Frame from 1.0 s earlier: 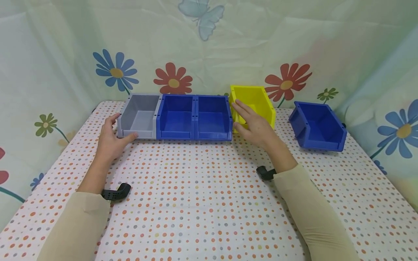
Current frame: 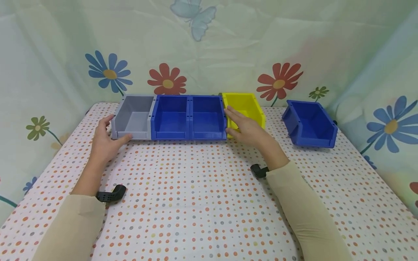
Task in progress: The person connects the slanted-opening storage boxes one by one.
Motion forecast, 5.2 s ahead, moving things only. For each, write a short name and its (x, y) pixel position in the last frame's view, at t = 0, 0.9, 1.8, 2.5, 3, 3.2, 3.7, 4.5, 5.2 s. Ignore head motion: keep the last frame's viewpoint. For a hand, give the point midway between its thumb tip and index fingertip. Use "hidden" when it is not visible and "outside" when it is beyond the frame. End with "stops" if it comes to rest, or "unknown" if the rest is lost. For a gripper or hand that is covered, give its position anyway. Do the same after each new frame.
blue storage box: (311, 125) (311, 125) (311, 125) (311, 125) (311, 125) (311, 125) (309, 125) (308, 124) (306, 117)
right hand: (234, 120) (234, 123) (252, 109) (276, 105) (303, 104) (316, 106) (337, 116) (340, 124) (338, 118)

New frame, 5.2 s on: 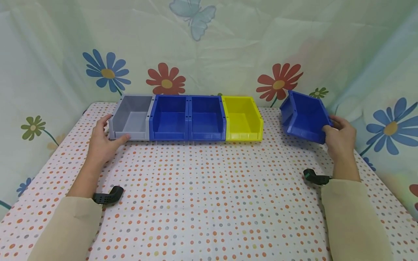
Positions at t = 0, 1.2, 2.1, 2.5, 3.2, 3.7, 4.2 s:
blue storage box: (306, 117) (286, 109) (282, 107) stops
right hand: (338, 119) (317, 109) (314, 106) (315, 104) (314, 106) (305, 99) (279, 107)

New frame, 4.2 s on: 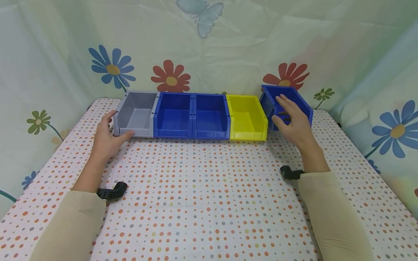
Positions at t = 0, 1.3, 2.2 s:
blue storage box: (286, 109) (285, 113) (282, 117)
right hand: (284, 106) (277, 115) (271, 121)

